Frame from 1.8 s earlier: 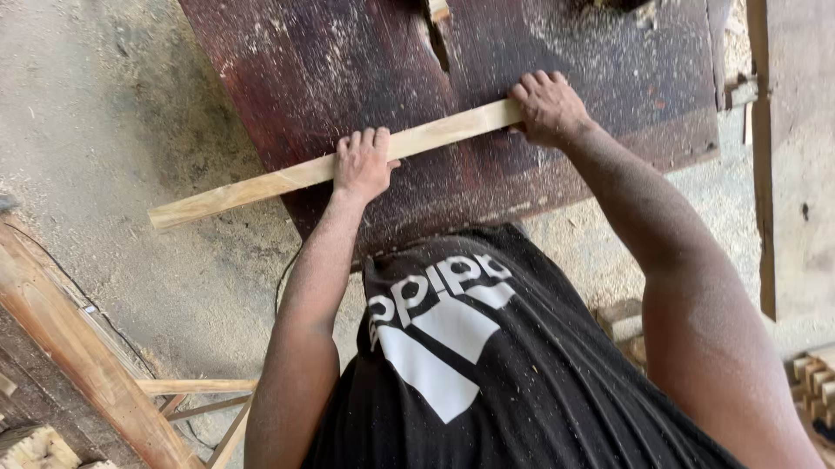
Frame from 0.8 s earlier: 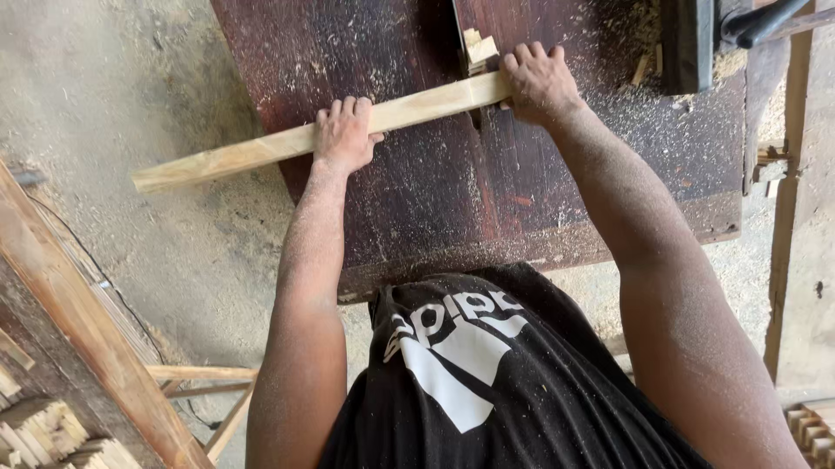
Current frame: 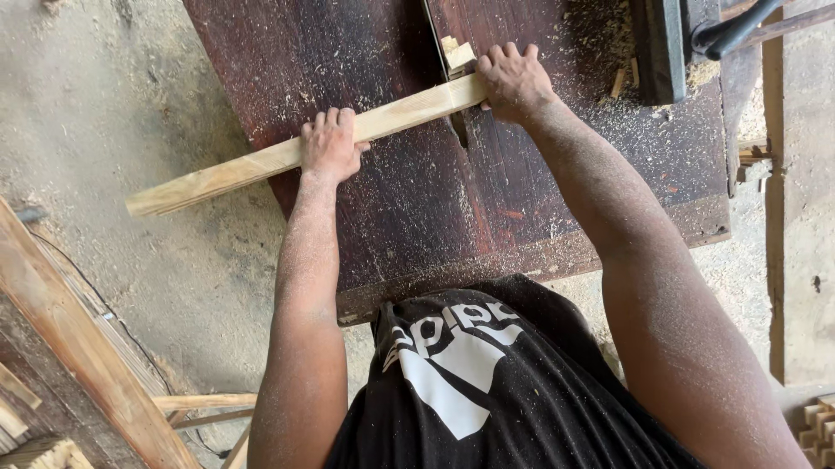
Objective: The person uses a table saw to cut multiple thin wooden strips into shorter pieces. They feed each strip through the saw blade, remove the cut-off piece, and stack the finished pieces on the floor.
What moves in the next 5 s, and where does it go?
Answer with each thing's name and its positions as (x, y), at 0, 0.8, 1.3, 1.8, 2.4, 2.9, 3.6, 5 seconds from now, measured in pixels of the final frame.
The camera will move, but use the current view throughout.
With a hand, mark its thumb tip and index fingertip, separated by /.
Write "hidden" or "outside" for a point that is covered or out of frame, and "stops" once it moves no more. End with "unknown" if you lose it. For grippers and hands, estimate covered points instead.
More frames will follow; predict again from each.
bundle of pale wooden strips: (324, 142) (325, 148) (323, 151) (318, 140) (316, 129) (305, 128) (287, 208) (351, 230)
stack of short pale offcuts: hidden hidden hidden hidden hidden (466, 65) outside hidden
left hand: (370, 145)/(349, 110) (371, 150)/(351, 118) (374, 155)/(351, 122) (370, 142)/(345, 105) (370, 134)/(341, 95) (368, 130)/(339, 90) (345, 187)/(321, 166) (374, 243)/(346, 211)
right hand: (484, 110)/(489, 62) (483, 113)/(486, 68) (483, 115)/(491, 72) (482, 105)/(485, 53) (480, 93)/(471, 43) (476, 86)/(460, 33) outside (623, 236)/(724, 192)

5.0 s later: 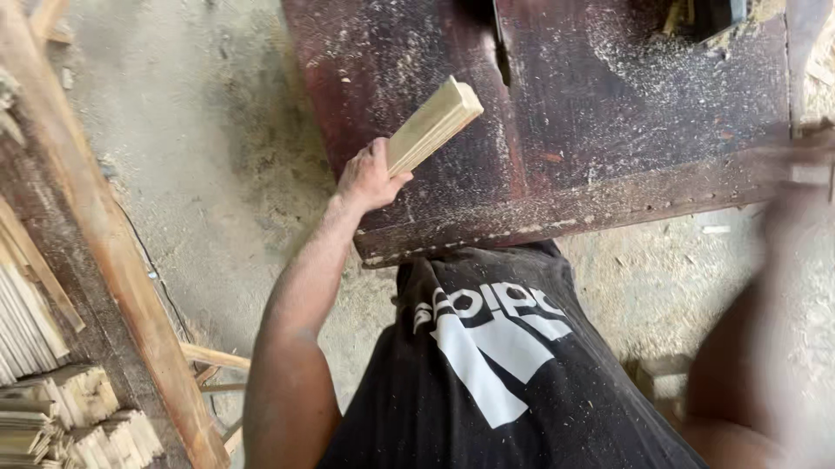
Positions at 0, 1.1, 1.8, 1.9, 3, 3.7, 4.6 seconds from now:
bundle of pale wooden strips: (391, 159) (155, 309) (37, 418) (25, 431) hidden hidden hidden
single thin wooden strip: hidden hidden outside outside (32, 250) (16, 196) outside
left hand: (411, 174)/(388, 139) (260, 398)/(265, 379) outside outside (81, 314)/(67, 321) (84, 272)/(87, 275) (47, 311)/(52, 310)
right hand: (678, 147)/(797, 88) (150, 326)/(158, 321) (6, 438)/(21, 433) outside/(3, 445) outside (72, 201)/(88, 196) (4, 185)/(8, 176)

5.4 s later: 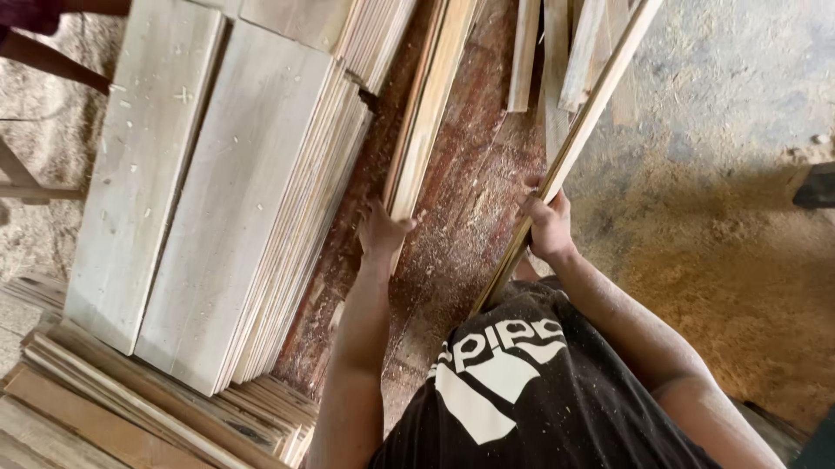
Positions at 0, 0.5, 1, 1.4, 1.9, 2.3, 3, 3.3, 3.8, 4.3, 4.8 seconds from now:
single thin wooden strip: (578, 137) (600, 152) (596, 154) (568, 172) (558, 172) (500, 132) hidden hidden hidden hidden hidden
bundle of tan and orange wooden strips: (431, 91) (421, 123) (424, 103) (390, 149) (426, 118) (441, 165) (411, 198) (414, 200) (404, 177) (335, 74) (626, 114)
left hand: (409, 219)/(371, 192) (394, 226)/(369, 194) (408, 219)/(381, 199) (382, 220)/(360, 201) (422, 237)/(379, 215) (448, 262)/(430, 235) (436, 263)/(411, 192) (452, 242)/(444, 221) (459, 251)/(453, 227) (457, 245)/(443, 202) (498, 291)/(498, 239)
right hand: (525, 198)/(532, 181) (541, 220)/(542, 195) (538, 213)/(543, 194) (523, 221)/(528, 198) (514, 226)/(512, 204) (462, 213)/(448, 195) (400, 221)/(390, 170) (420, 270)/(406, 212) (433, 265)/(416, 224) (392, 241)/(415, 162) (498, 275)/(505, 236)

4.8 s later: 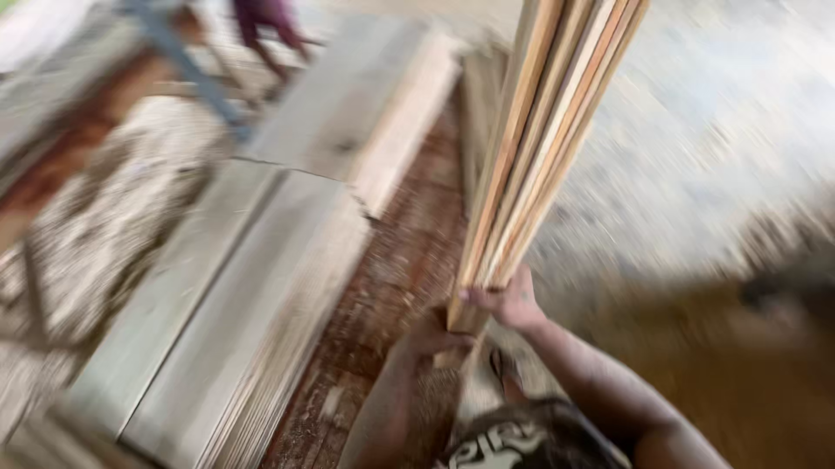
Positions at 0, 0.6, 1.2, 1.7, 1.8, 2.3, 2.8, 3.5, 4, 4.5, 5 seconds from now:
bundle of tan and orange wooden strips: (522, 182) (752, 465) outside outside outside outside outside outside outside outside outside
left hand: (476, 342)/(472, 306) outside/(626, 452) outside outside outside outside outside outside outside outside outside
right hand: (464, 293)/(465, 262) (716, 467)/(724, 455) outside outside outside outside outside outside outside outside outside

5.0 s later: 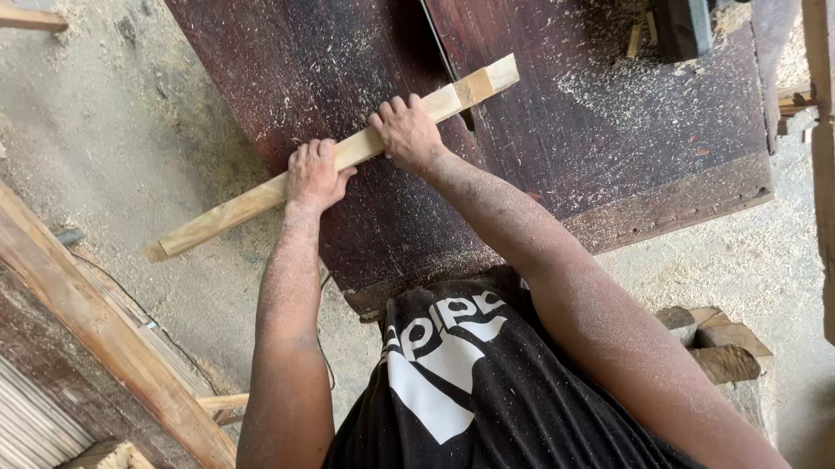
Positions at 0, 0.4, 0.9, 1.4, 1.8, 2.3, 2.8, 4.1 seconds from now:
bundle of tan and orange wooden strips: (339, 156) (333, 151) (332, 147) (327, 139) (324, 129) (292, 130) (305, 217) (313, 231)
bunch of tan and pale offcuts: hidden hidden hidden hidden hidden (474, 34) (474, 34) (522, 92)
left hand: (356, 169)/(331, 142) (351, 165)/(325, 136) (351, 159)/(325, 137) (350, 150)/(321, 126) (348, 142)/(318, 117) (336, 122)/(309, 93) (348, 210)/(326, 187) (350, 219)/(321, 201)
right hand: (391, 154)/(388, 122) (387, 140)/(386, 118) (387, 145)/(386, 112) (383, 138)/(381, 100) (386, 129)/(378, 88) (370, 107)/(361, 58) (506, 77)/(507, 24) (556, 108)/(524, 83)

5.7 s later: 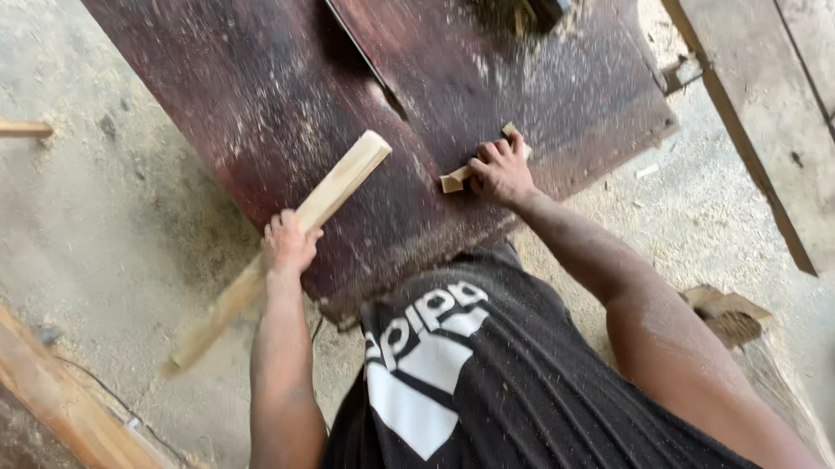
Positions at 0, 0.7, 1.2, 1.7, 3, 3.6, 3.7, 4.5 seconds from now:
bundle of tan and orange wooden strips: (280, 250) (293, 260) (295, 258) (306, 263) (208, 270) (292, 164) (335, 208) (353, 252)
small tan wood chip: (510, 132) (511, 151) (473, 172) hidden hidden hidden hidden hidden
left hand: (320, 233)/(292, 216) (329, 241)/(300, 222) (331, 243)/(303, 226) (356, 251)/(332, 231) (191, 356)/(68, 293) (322, 245)/(221, 209) (361, 234)/(315, 189) (393, 247)/(369, 202)

